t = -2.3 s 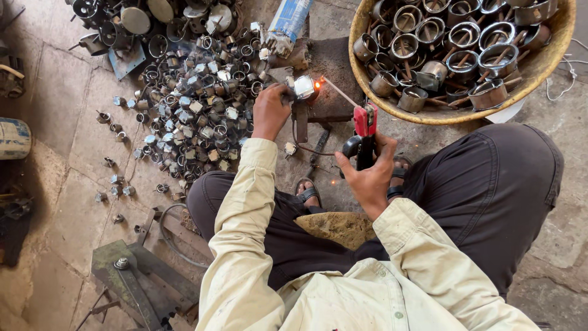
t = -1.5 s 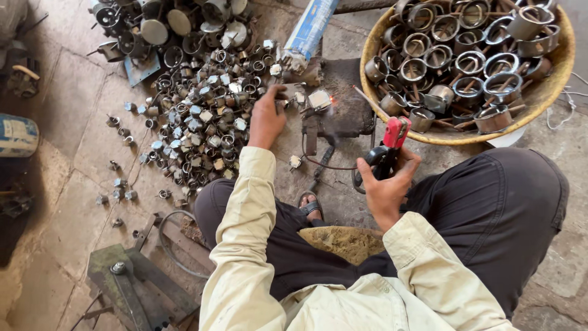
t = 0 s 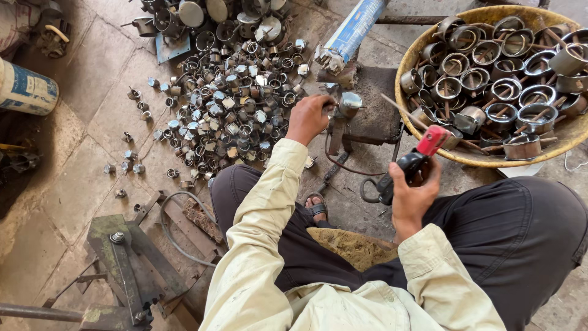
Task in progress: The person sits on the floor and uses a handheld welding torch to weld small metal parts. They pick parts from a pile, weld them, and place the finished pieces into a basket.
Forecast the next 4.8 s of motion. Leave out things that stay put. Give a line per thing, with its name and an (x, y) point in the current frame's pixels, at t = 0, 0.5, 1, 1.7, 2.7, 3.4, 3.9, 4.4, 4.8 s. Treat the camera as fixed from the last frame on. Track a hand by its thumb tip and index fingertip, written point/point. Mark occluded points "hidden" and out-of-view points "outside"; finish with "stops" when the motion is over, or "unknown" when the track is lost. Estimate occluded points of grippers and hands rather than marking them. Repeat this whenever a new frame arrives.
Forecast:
red and black welding electrode holder: (415, 161) (420, 159) (428, 158) (513, 172) (525, 182) (583, 295) outside stops
small metal cup with rod: (411, 81) (411, 81) (411, 81) (414, 65) (367, 120) (369, 171) (360, 181) (359, 165) (360, 154)
left hand: (327, 108)/(331, 102) (328, 107)/(333, 101) (247, 81)/(221, 64) (407, 92)/(428, 67) (362, 132)/(373, 126) (346, 182)/(364, 179) (335, 191)/(355, 188) (338, 173)/(352, 159) (355, 173)/(353, 142)
right hand: (391, 165)/(420, 152) (395, 164)/(423, 151) (406, 162)/(435, 153) (500, 166)/(544, 163) (523, 187)/(544, 172) (569, 296)/(567, 304) (384, 188)/(384, 177) (385, 176)/(375, 182) (384, 175)/(370, 178)

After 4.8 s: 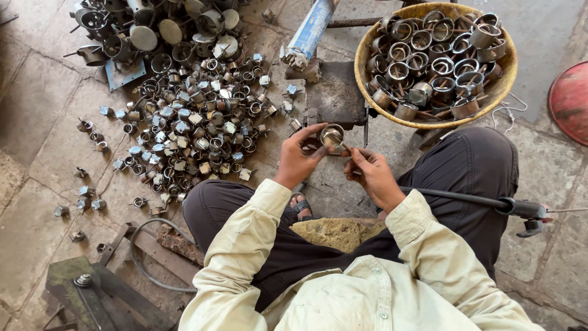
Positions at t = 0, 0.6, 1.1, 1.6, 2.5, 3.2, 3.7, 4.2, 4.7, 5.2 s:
red and black welding electrode holder: (526, 211) (526, 211) (526, 211) (526, 211) (518, 212) (413, 123) (409, 119) (377, 119) (376, 117) (372, 113)
small metal cup with rod: (333, 137) (336, 136) (345, 141) (345, 143) (315, 99) (327, 91) (317, 93) (314, 100) (316, 95) (317, 92)
left hand: (332, 151)/(327, 124) (336, 149)/(330, 125) (336, 147)/(334, 123) (332, 135)/(336, 129) (302, 103)/(302, 99) (316, 97)/(311, 71) (315, 106)/(319, 81) (290, 111)/(288, 100) (296, 106)/(299, 97) (297, 101)/(304, 94)
right hand: (356, 151)/(344, 157) (353, 153)/(348, 149) (355, 152)/(348, 160) (373, 164)/(362, 163) (549, 225)/(532, 196) (413, 123)/(409, 118) (397, 123)/(401, 118) (355, 140)/(385, 115) (352, 139)/(381, 118) (348, 138)/(373, 119)

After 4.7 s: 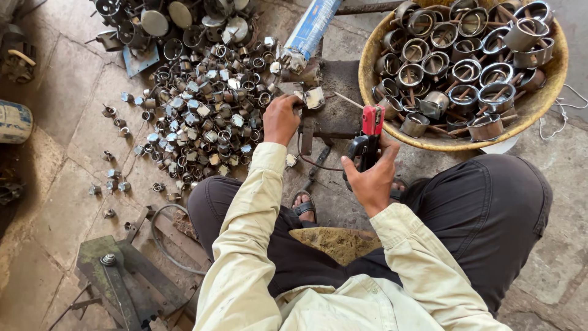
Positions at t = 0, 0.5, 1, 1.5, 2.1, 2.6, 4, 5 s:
red and black welding electrode holder: (368, 138) (362, 134) (364, 133) (358, 134) (354, 137) (354, 139) (353, 137) (409, 136)
left hand: (293, 109)/(297, 98) (294, 104)/(302, 96) (295, 107)/(303, 97) (296, 105)/(303, 98) (295, 106)/(302, 101) (293, 106)/(301, 99) (294, 107)/(302, 99) (308, 112)/(311, 102)
right hand: (345, 157)/(378, 135) (340, 156)/(368, 136) (340, 155)/(369, 134) (336, 158)/(366, 132) (334, 160)/(362, 134) (333, 160)/(361, 136) (332, 159)/(360, 135) (400, 144)/(416, 123)

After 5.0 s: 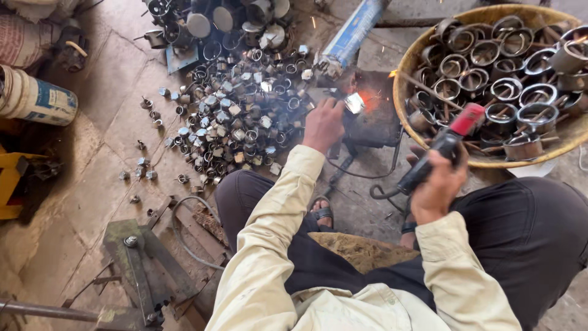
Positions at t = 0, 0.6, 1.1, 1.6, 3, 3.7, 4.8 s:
red and black welding electrode holder: (444, 147) (530, 152) (578, 172) outside (398, 153) (391, 155) (391, 152)
small metal cup with rod: hidden (585, 26) (585, 26) (574, 36) (346, 117) (349, 110) (346, 109)
left hand: (337, 118)/(341, 108) (297, 97)/(284, 66) (501, 97)/(525, 68) (542, 64)/(556, 60) (327, 125)/(331, 118) (323, 119)/(329, 112) (321, 117)/(330, 111)
right hand: (433, 154)/(451, 134) (524, 152)/(545, 141) (563, 170)/outside (573, 171)/outside (368, 172)/(413, 148) (366, 175)/(400, 154) (364, 172)/(400, 148)

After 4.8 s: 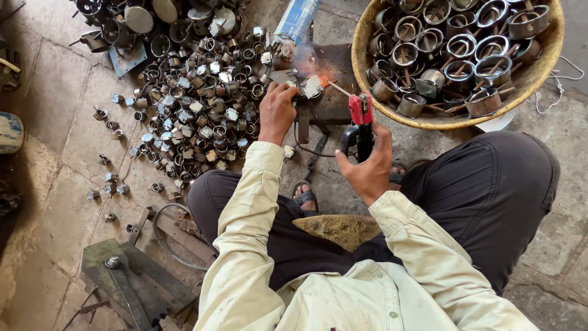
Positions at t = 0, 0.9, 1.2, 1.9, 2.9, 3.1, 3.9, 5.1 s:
red and black welding electrode holder: (362, 126) (358, 123) (357, 123) (358, 123) (371, 119) (369, 120) (364, 121) (382, 119)
right hand: (338, 151)/(371, 121) (338, 150)/(369, 116) (338, 149)/(367, 115) (337, 149)/(367, 116) (343, 142)/(383, 113) (342, 143)/(382, 113) (340, 146)/(373, 115) (354, 140)/(395, 112)

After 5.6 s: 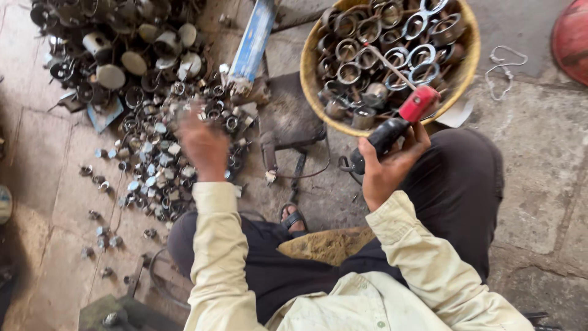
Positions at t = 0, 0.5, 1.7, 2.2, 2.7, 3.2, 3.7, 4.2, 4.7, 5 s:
red and black welding electrode holder: (397, 127) (440, 121) (382, 140) (350, 146) (324, 148) (322, 150) (315, 151) (314, 150) stops
small metal cup with rod: (250, 123) (230, 126) hidden hidden hidden hidden hidden hidden hidden hidden
small metal cup with rod: hidden (348, 29) (267, 144) (279, 131) (269, 124) (276, 121) stops
left hand: (213, 126)/(198, 104) (346, 46)/(361, 26) (257, 144)/(253, 138) (267, 131)/(265, 129) (259, 136)/(258, 127) (251, 135)/(253, 124) (253, 139)/(255, 127) stops
right hand: (363, 141)/(417, 119) (401, 132)/(459, 114) (350, 157)/(397, 129) (324, 163)/(362, 136) (305, 170)/(335, 140) (304, 171)/(331, 140) (299, 172)/(324, 141) stops

